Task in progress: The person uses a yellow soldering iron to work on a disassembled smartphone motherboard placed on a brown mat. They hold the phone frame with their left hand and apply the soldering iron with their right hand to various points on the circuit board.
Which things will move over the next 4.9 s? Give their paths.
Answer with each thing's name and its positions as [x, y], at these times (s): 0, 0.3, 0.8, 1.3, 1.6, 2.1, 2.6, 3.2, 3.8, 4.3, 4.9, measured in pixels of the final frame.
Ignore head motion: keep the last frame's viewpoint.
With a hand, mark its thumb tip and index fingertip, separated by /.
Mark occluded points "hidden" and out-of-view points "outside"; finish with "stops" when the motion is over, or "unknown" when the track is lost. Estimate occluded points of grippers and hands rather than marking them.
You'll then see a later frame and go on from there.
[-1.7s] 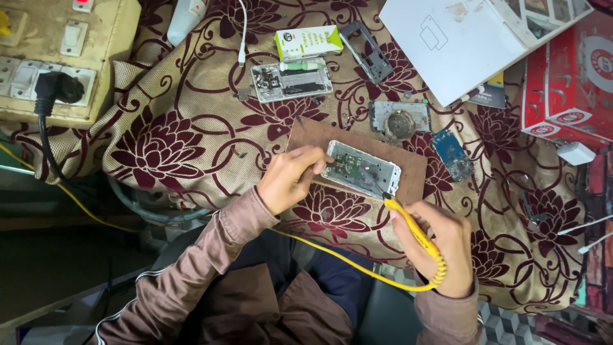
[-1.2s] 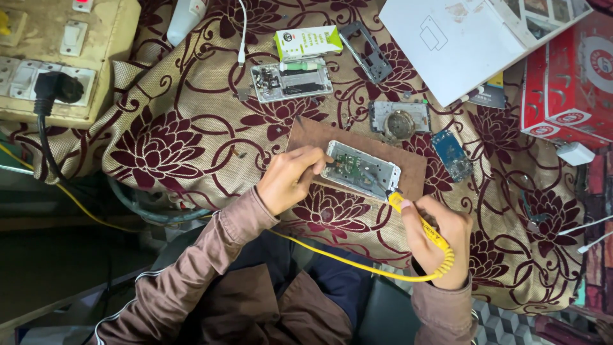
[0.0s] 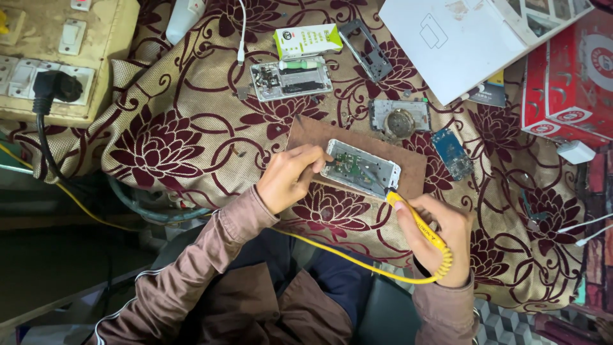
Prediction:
yellow soldering iron: [412, 216] [414, 215] [417, 216] [415, 217] [418, 214] [416, 215] [415, 212] [409, 216] [406, 220] [417, 220] [438, 223]
right hand: [400, 205]/[403, 207] [404, 205]/[407, 211] [406, 209]/[411, 206] [401, 215]/[407, 210] [412, 201]/[417, 214] [401, 212]/[406, 206] [406, 203]/[408, 203] [399, 205]/[403, 211] [396, 211]/[399, 211] [408, 212]/[411, 215] [429, 216]/[431, 216]

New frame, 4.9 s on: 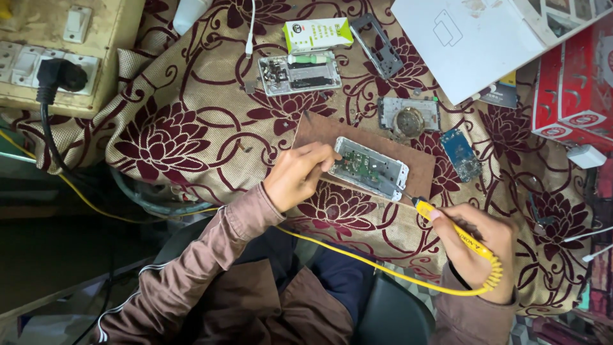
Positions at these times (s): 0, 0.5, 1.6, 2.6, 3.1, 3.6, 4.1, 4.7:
yellow soldering iron: [445, 223] [442, 223] [436, 223] [428, 217] [434, 214] stops
right hand: [437, 216]/[438, 216] [433, 214]/[436, 219] [424, 220]/[429, 214] [418, 209]/[421, 206] [420, 210]/[421, 205] [423, 213]/[423, 204] [422, 211]/[423, 206] [420, 212]/[421, 210]

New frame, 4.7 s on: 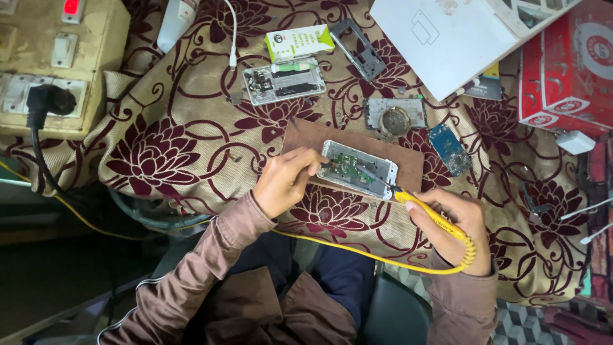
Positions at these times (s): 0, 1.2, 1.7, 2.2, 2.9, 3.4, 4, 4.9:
yellow soldering iron: [424, 209] [425, 209] [424, 206] [421, 208] [426, 213] [428, 214] [434, 221] [423, 215]
right hand: [410, 209]/[411, 208] [411, 208]/[412, 202] [412, 206]/[411, 202] [407, 207]/[406, 199] [413, 211]/[413, 210] [417, 213]/[419, 210] [422, 220]/[424, 218] [411, 212]/[416, 209]

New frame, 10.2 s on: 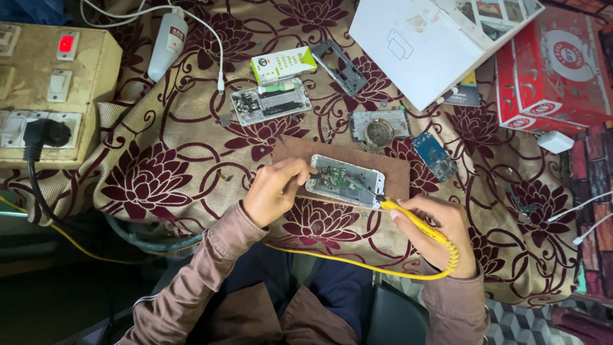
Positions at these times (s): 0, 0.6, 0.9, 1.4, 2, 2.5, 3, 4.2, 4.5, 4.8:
yellow soldering iron: [409, 216] [409, 215] [411, 211] [404, 215] [423, 222] [420, 222] [418, 222] [421, 219] [411, 219] [402, 218]
right hand: [396, 217]/[400, 210] [397, 211]/[403, 217] [403, 204]/[409, 219] [391, 214]/[395, 211] [413, 218]/[416, 213] [410, 217]/[416, 216] [409, 219]/[414, 217] [414, 214]/[415, 213] [403, 214]/[406, 214] [393, 214]/[396, 210]

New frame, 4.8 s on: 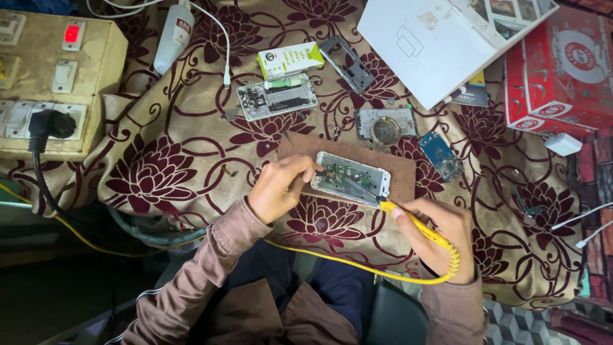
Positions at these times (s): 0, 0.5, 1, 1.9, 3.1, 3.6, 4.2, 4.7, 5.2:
yellow soldering iron: [408, 217] [401, 221] [403, 223] [392, 225] [402, 225] [402, 230] [405, 220] [400, 221] [400, 216]
right hand: [399, 213]/[402, 208] [391, 219]/[395, 211] [393, 218]/[398, 214] [381, 220]/[388, 220] [393, 222]/[399, 214] [389, 232]/[388, 215] [397, 212]/[404, 223] [389, 217]/[393, 214] [391, 208]/[395, 215]

